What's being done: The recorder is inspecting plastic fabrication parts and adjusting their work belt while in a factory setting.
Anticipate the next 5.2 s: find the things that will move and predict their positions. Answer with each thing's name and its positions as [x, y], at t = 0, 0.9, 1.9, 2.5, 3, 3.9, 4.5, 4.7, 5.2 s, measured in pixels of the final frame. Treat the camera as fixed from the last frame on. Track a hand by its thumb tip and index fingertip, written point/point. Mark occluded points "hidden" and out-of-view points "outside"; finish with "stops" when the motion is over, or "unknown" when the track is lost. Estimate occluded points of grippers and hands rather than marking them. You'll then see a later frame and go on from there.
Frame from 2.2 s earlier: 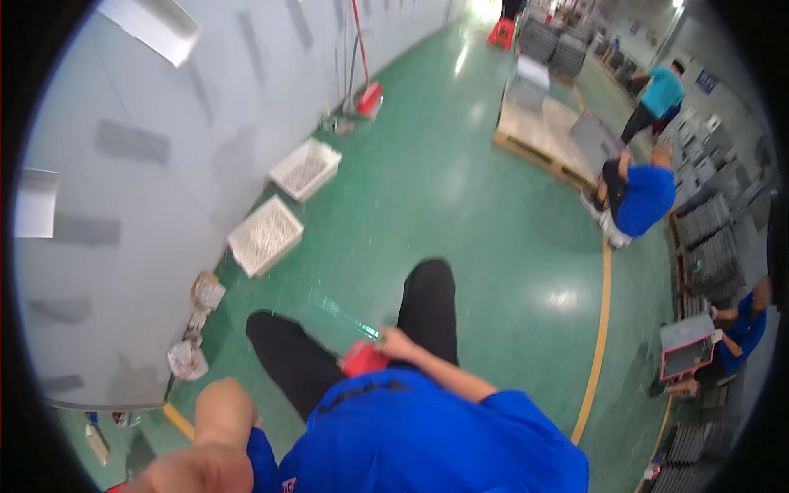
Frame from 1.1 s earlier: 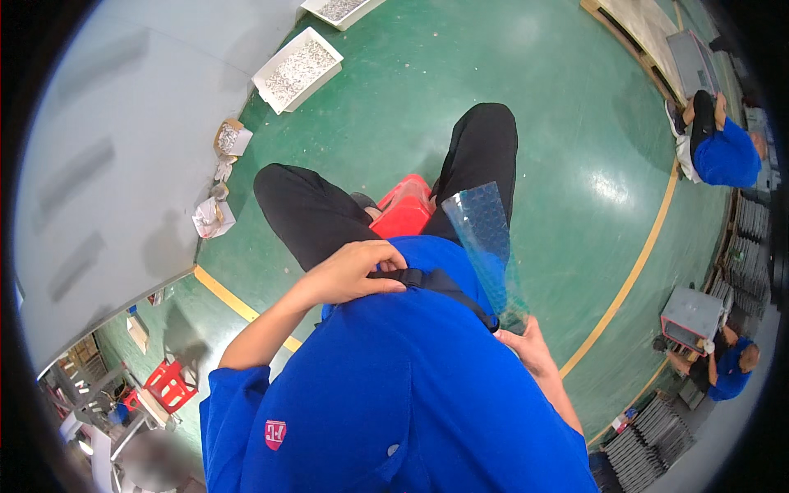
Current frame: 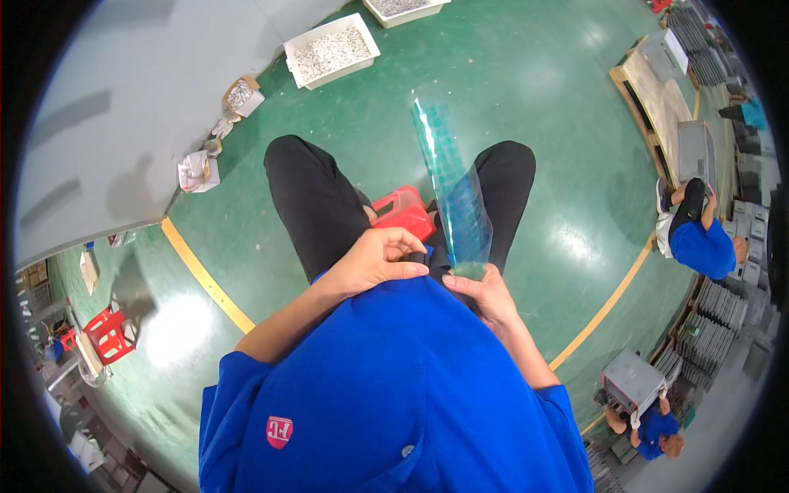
translucent green plastic strip: [454, 187] [441, 187] [456, 181] [452, 185] [449, 182] [456, 184] [448, 174] [460, 182] [413, 183]
left hand: [421, 271]/[424, 256] [424, 288]/[423, 255] [414, 272]/[418, 249] [420, 275]/[415, 257] [419, 262]/[416, 264] [421, 270]/[420, 259] [418, 267]/[422, 247] [414, 275]/[422, 251] [412, 272]/[416, 253]
right hand: [447, 274]/[452, 277] [435, 269]/[441, 274] [433, 260]/[435, 261] [435, 266]/[440, 259] [432, 269]/[436, 255] [434, 276]/[441, 257] [435, 261]/[440, 249] [436, 265]/[439, 259] [431, 217]/[447, 177]

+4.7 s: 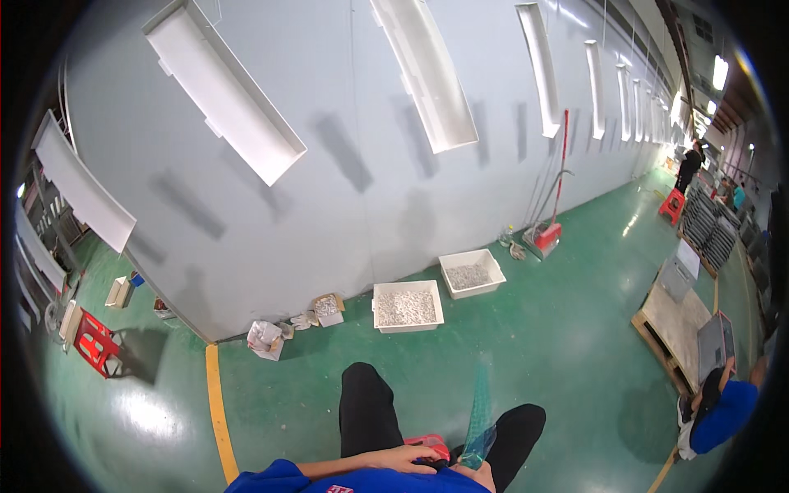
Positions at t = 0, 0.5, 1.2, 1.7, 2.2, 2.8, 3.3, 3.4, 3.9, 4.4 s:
translucent green plastic strip: [481, 417] [446, 422] [442, 433] [439, 443] stops
left hand: [434, 472]/[443, 460] [432, 470]/[439, 460] [442, 478]/[444, 474] [442, 476]/[437, 478] [442, 472]/[433, 480] [446, 478]/[449, 479] [444, 480]/[447, 474] [444, 480]/[448, 477] [441, 476]/[434, 475] [437, 475]/[430, 479]
right hand: [452, 467]/[455, 464] [454, 448]/[473, 422] [442, 454]/[442, 440] outside/[458, 492] [454, 485]/[458, 486] [449, 487]/[457, 488] [455, 484]/[462, 486] [455, 483]/[462, 485] [452, 487]/[459, 489] [445, 483]/[451, 484]

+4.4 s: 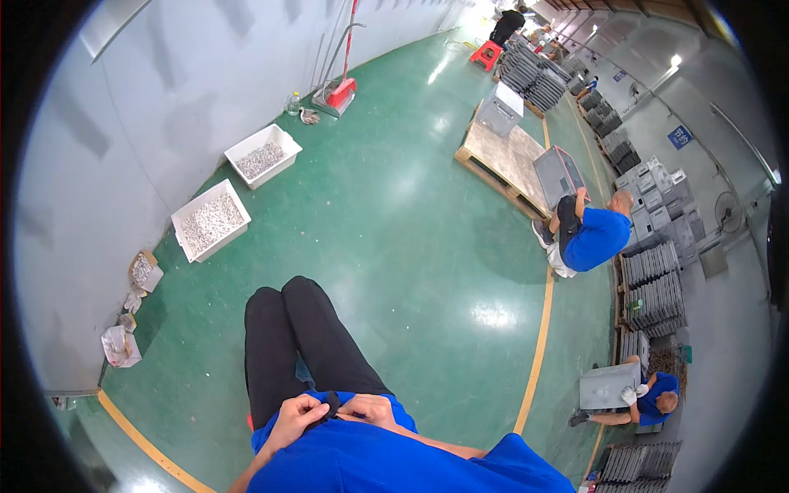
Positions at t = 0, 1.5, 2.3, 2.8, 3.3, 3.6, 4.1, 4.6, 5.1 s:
left hand: [325, 408]/[322, 414] [322, 384]/[315, 381] [323, 400]/[315, 394] [327, 390]/[313, 379] [322, 392]/[307, 385] [318, 403]/[311, 399] [324, 406]/[320, 402] [333, 412]/[321, 402] [338, 413]/[321, 403]
right hand: [339, 415]/[344, 413] [320, 402]/[323, 391] [311, 415]/[310, 401] [324, 403]/[319, 397] [326, 403]/[325, 401] [323, 394]/[323, 391] [326, 402]/[332, 394] [336, 398]/[350, 396] [337, 400]/[333, 390]

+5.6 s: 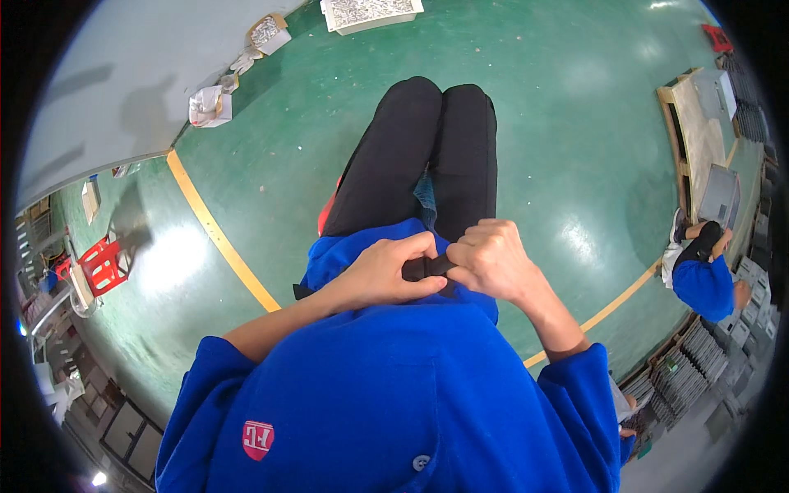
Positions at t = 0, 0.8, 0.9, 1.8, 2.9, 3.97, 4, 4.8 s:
left hand: [439, 287]/[427, 265] [439, 272]/[425, 265] [438, 271]/[423, 267] [430, 251]/[432, 249] [429, 256]/[434, 248] [436, 259]/[445, 256] [435, 257]/[444, 254] [429, 243]/[429, 258]
right hand: [455, 269]/[470, 263] [445, 259]/[456, 253] [449, 259]/[462, 253] [457, 273]/[459, 262] [498, 261]/[513, 257] [470, 303]/[479, 306] [471, 304]/[480, 306] [443, 282]/[451, 275]

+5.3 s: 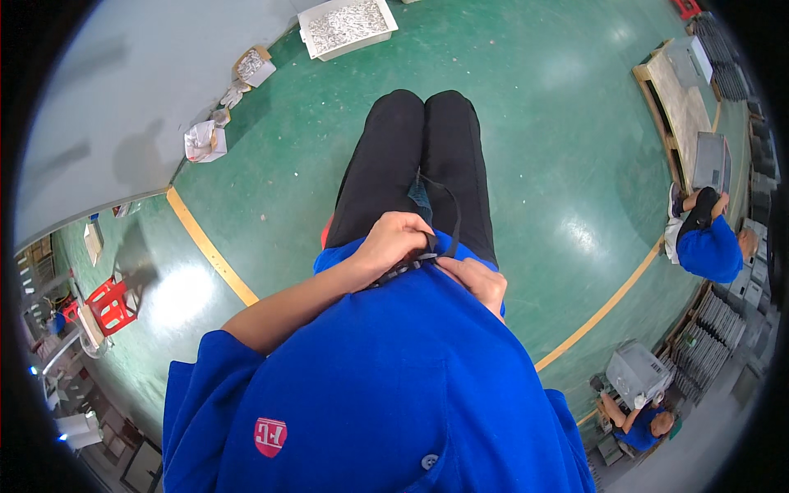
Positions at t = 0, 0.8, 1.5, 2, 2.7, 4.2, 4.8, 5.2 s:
left hand: [428, 244]/[430, 248] [425, 251]/[436, 246] [417, 259]/[410, 248] [418, 259]/[410, 253] [418, 263]/[414, 259] [420, 269]/[423, 258] [427, 255]/[422, 246] [424, 260]/[420, 254]
right hand: [443, 272]/[443, 262] [428, 260]/[437, 253] [431, 253]/[439, 262] [429, 253]/[436, 260] [440, 271]/[447, 272] [441, 262]/[448, 265] stops

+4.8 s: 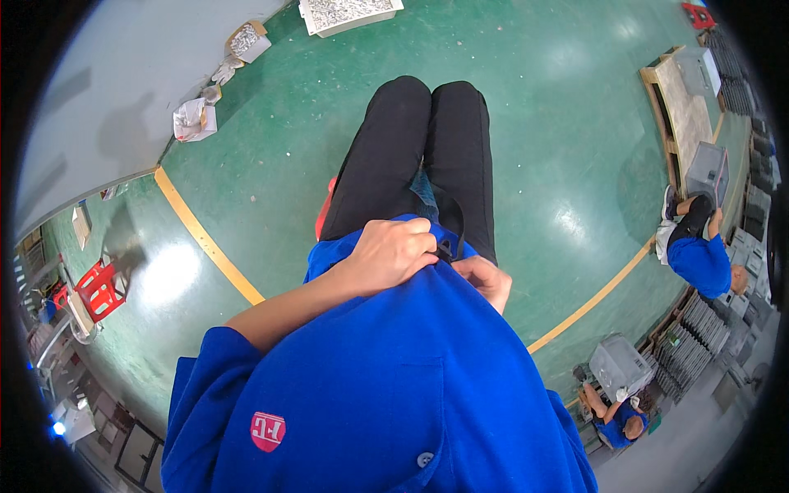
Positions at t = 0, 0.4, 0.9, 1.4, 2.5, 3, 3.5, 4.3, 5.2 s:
left hand: [430, 260]/[426, 251] [428, 266]/[425, 259] [422, 267]/[424, 262] [424, 266]/[427, 262] [444, 259]/[442, 249] [480, 268]/[460, 253] [467, 276]/[452, 260] [390, 241]/[392, 239] [332, 288]/[339, 269]
right hand: [447, 270]/[452, 269] [448, 265]/[452, 267] [431, 261]/[435, 266] [443, 261]/[437, 266] [489, 241]/[467, 249] [498, 239]/[478, 253] [537, 217]/[523, 254] [553, 250]/[542, 264] [493, 333]/[496, 316]

